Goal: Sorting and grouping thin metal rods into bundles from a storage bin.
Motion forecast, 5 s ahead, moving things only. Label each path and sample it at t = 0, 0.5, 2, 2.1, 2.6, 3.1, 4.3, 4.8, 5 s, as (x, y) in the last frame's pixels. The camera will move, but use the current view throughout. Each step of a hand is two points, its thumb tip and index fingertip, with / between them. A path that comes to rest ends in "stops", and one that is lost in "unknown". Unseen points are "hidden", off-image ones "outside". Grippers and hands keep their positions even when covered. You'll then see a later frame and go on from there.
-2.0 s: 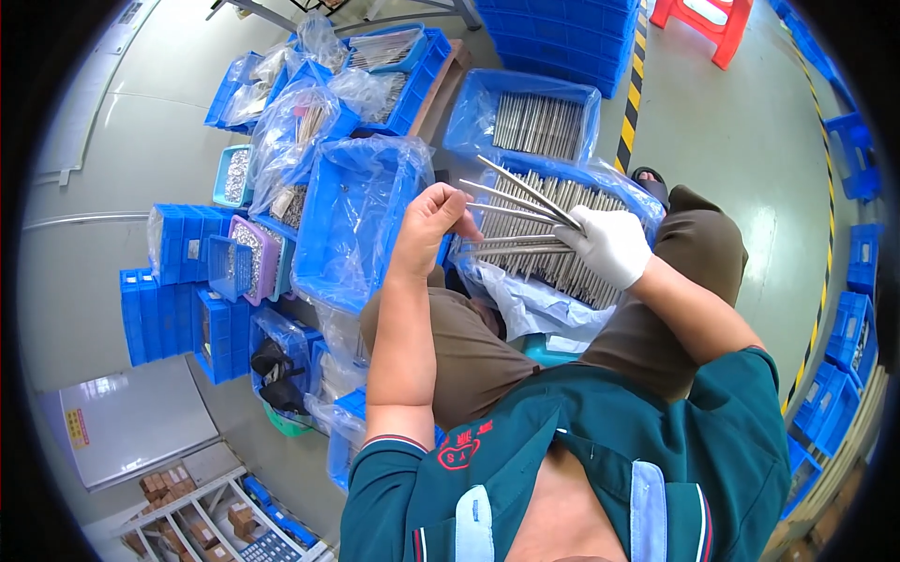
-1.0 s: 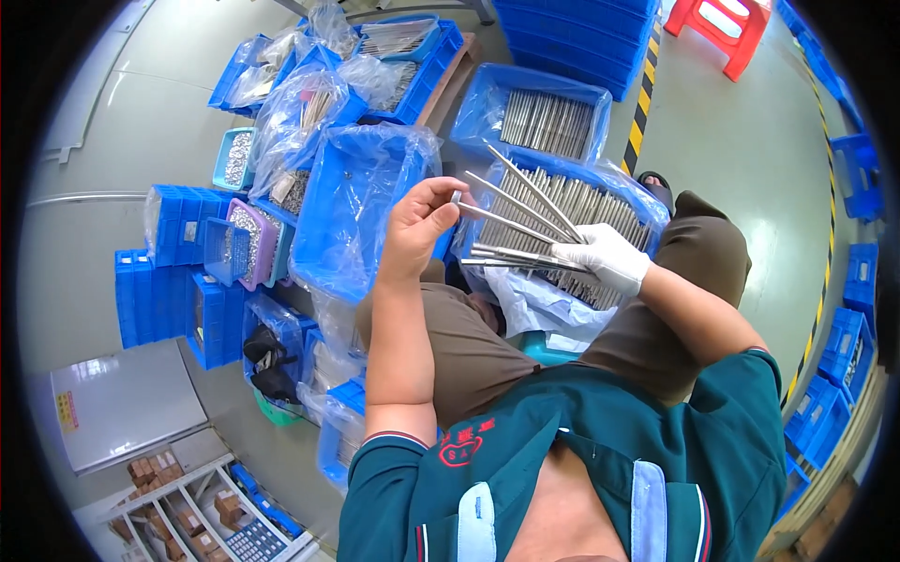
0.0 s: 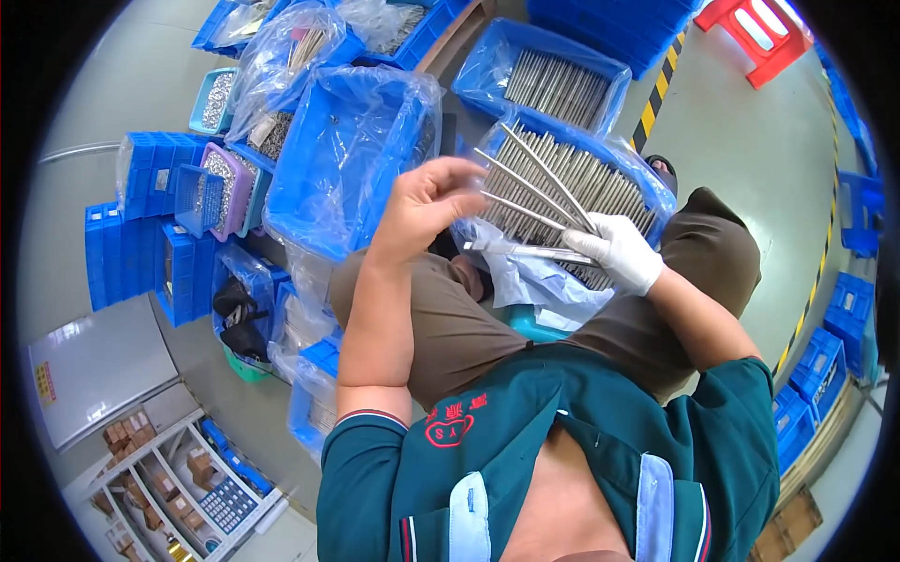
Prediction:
bundle of thin metal rods: (546, 218) (540, 226) (540, 258) (540, 256) (541, 204) (547, 203) (542, 85) (517, 88) (506, 94)
left hand: (461, 188)/(467, 170) (457, 164)/(473, 164) (488, 197)/(500, 177) (479, 189)/(488, 170) (486, 182)/(487, 193) (288, 141)/(298, 153) (431, 166)/(441, 162) (396, 161)/(408, 160) (395, 160)/(403, 156)
right hand: (571, 237)/(575, 243) (565, 242)/(568, 241) (553, 266)/(561, 270) (552, 264)/(561, 267) (564, 225)/(567, 224) (574, 214)/(585, 242) (538, 97)/(542, 100) (512, 82)/(509, 86) (503, 83)/(499, 87)

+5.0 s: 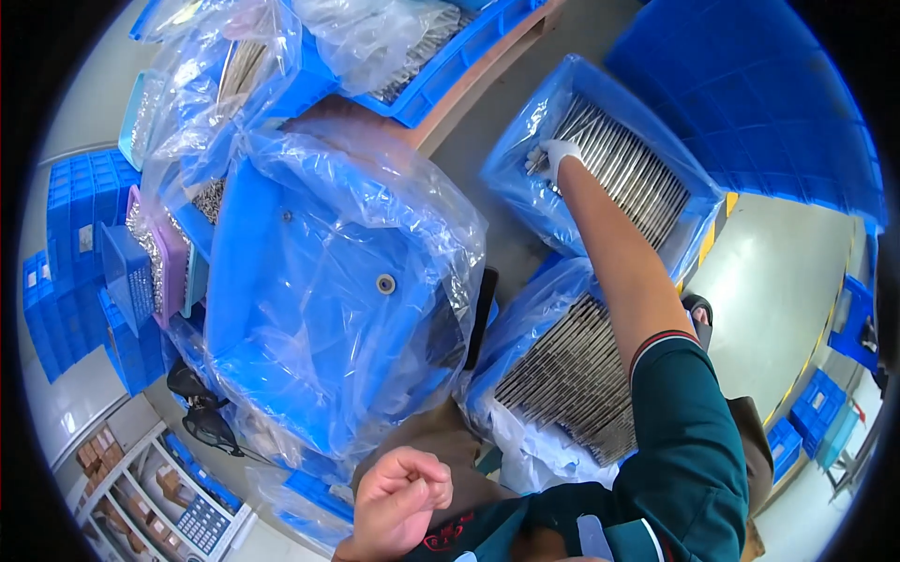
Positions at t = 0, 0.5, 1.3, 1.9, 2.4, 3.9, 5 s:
bundle of thin metal rods: (541, 159) (561, 147) hidden hidden hidden hidden hidden
small metal ring gauge: hidden hidden hidden hidden hidden (452, 526) (495, 451)
left hand: (428, 484)/(439, 475) (428, 494)/(449, 481) (432, 494)/(456, 481) (445, 496)/(468, 484) (445, 505)/(469, 490) (436, 533)/(464, 512) (497, 445)/(516, 429)
right hand: (541, 141)/(534, 146) (559, 146)/(569, 154) (567, 145)/(565, 142) (549, 136)/(569, 106) (541, 177)/(552, 138) (650, 385)/(658, 375) (624, 377)/(637, 376)

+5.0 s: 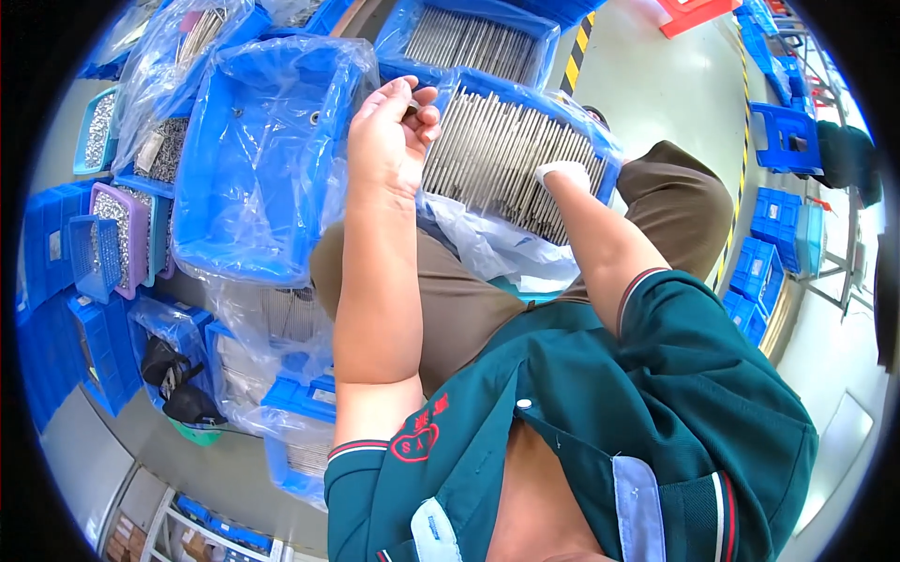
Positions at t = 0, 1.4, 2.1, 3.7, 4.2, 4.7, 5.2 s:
bundle of thin metal rods: hidden (613, 94) (571, 80) (589, 170) (643, 155) (638, 134) (635, 105)
small metal ring gauge: (409, 111) hidden (447, 115) hidden hidden hidden hidden
left hand: (401, 83)/(414, 82) (469, 117)/(499, 129) (450, 96)/(449, 83) (567, 21)/(570, 109) (680, 211)/(676, 186) (641, 254)/(649, 214) (528, 143)/(554, 138)
right hand: (544, 169)/(559, 174) (592, 87)/(582, 94) (581, 136)/(577, 128) (621, 232)/(596, 246) (635, 158)/(620, 196) (608, 157)/(603, 164) (633, 124)/(621, 127)

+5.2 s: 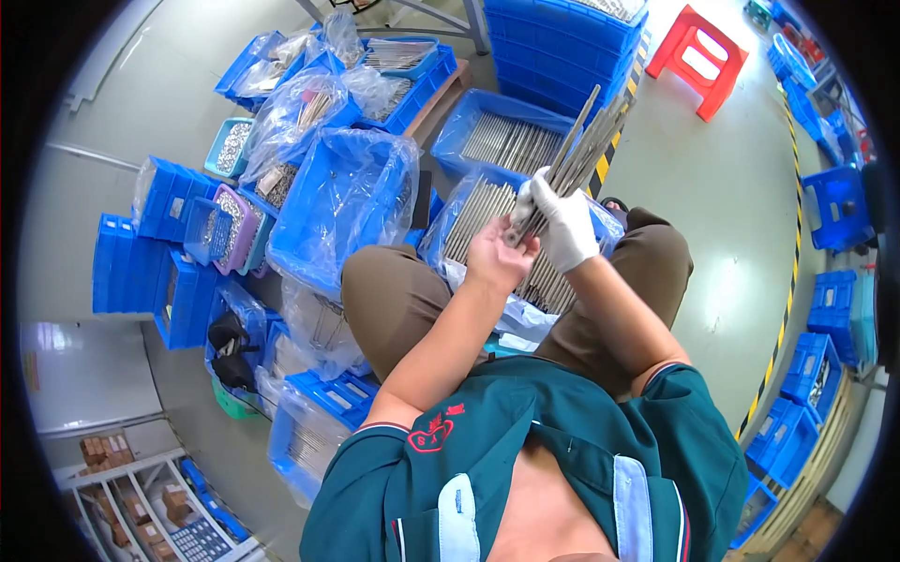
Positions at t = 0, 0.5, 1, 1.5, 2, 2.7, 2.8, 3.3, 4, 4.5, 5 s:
bundle of thin metal rods: (565, 171) (547, 162) (524, 177) (541, 171) (521, 180) (519, 186) (522, 185) (515, 194) (529, 191) (507, 200) (509, 201)
left hand: (494, 215)/(515, 210) (488, 192)/(499, 202) (444, 162)/(450, 156) (437, 147)/(453, 152) (434, 154)/(448, 156) (448, 171)/(452, 169) (418, 158)/(424, 161) (442, 163)/(448, 163) (455, 172)/(457, 172) (421, 153)/(430, 158) (435, 157)/(450, 161)
right hand: (534, 181)/(532, 187) (520, 207)/(519, 214) (533, 207)/(537, 218) (547, 204)/(548, 200) (536, 211)/(541, 202) (534, 217)/(537, 207) (536, 217)/(539, 207) (530, 225)/(533, 217) (547, 218)/(549, 222) (528, 227)/(533, 225) (529, 224)/(539, 239)

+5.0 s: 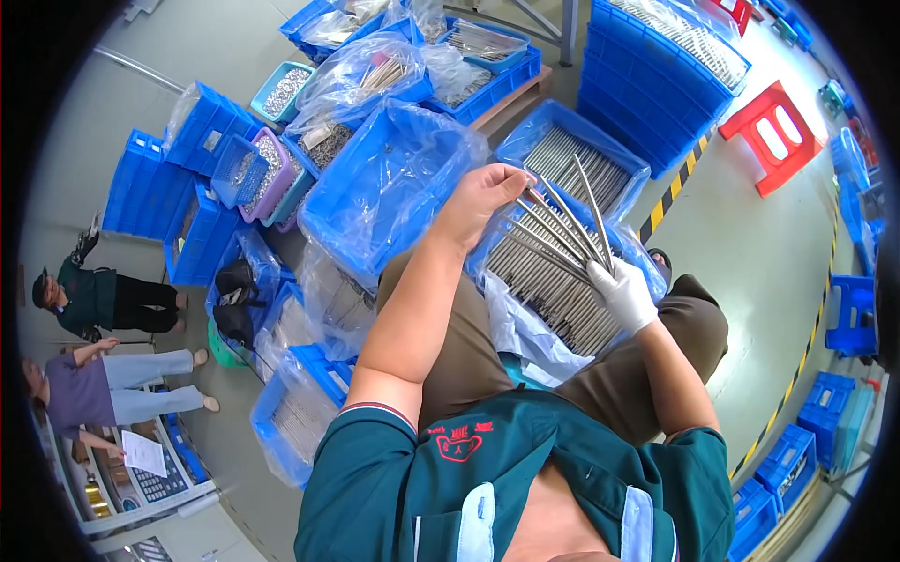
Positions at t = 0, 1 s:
bundle of thin metal rods: (575, 235) (603, 220)
left hand: (523, 173)/(534, 180) (556, 211)/(552, 200)
right hand: (590, 266)/(594, 282) (616, 250)/(617, 244)

